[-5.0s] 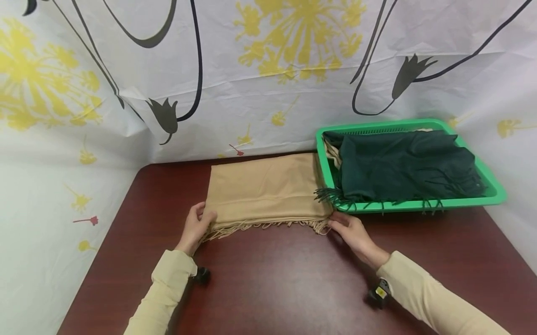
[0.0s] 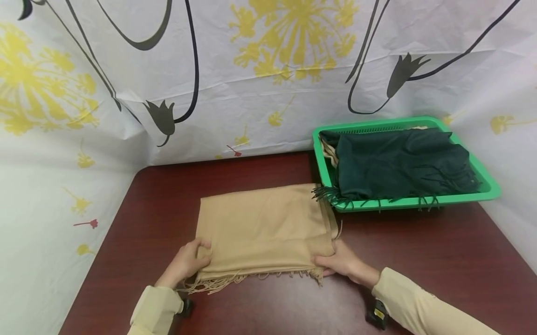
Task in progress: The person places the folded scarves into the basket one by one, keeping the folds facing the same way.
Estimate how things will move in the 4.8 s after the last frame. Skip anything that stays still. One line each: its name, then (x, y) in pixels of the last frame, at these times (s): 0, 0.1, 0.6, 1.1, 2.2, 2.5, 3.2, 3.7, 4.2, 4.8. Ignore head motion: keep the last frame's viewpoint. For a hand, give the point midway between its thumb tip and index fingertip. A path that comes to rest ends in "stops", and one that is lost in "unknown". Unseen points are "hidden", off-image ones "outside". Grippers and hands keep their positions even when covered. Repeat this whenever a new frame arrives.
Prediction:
folded tan fringed scarf: (264, 232) (265, 234) (267, 248) (268, 262) stops
left hand: (214, 253) (214, 256) (212, 271) (210, 288) (206, 275) (203, 259) (208, 246) (211, 242) (209, 246) (216, 247)
right hand: (319, 259) (319, 261) (322, 275) (328, 295) (345, 294) (351, 265) (344, 240) (338, 237) (334, 241) (332, 247)

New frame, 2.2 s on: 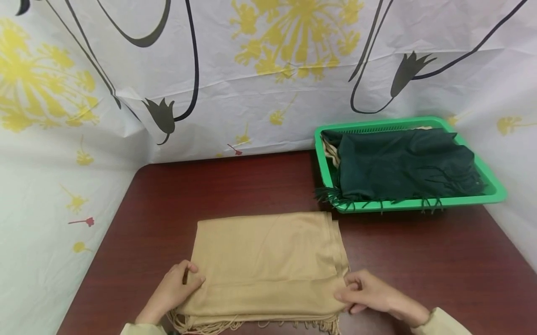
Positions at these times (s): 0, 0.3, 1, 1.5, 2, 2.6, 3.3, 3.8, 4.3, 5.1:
left hand: (205, 275) (202, 259) (207, 245) (210, 242) (209, 245) (216, 247) (213, 243) (213, 242) (208, 241) (203, 246)
right hand: (345, 297) (352, 267) (345, 241) (339, 239) (335, 242) (333, 249) (329, 243) (327, 241) (329, 242) (333, 244)

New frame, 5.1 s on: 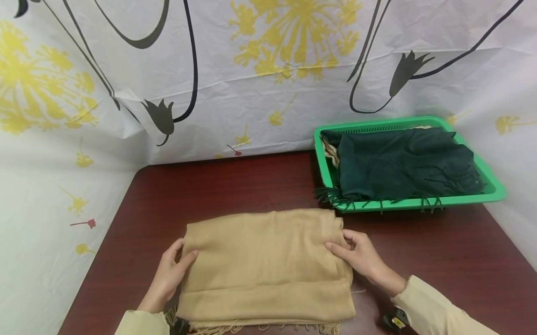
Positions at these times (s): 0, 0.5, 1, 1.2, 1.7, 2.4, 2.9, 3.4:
folded tan fringed scarf: (266, 265) (264, 265) (266, 262) (269, 259) (278, 249) (297, 231) (311, 221) (327, 213)
left hand: (203, 247) (195, 248) (190, 248) (192, 246) (199, 236) (211, 215) (225, 206) (238, 196)
right hand: (333, 244) (336, 246) (344, 244) (347, 242) (359, 230) (385, 214) (400, 205) (416, 198)

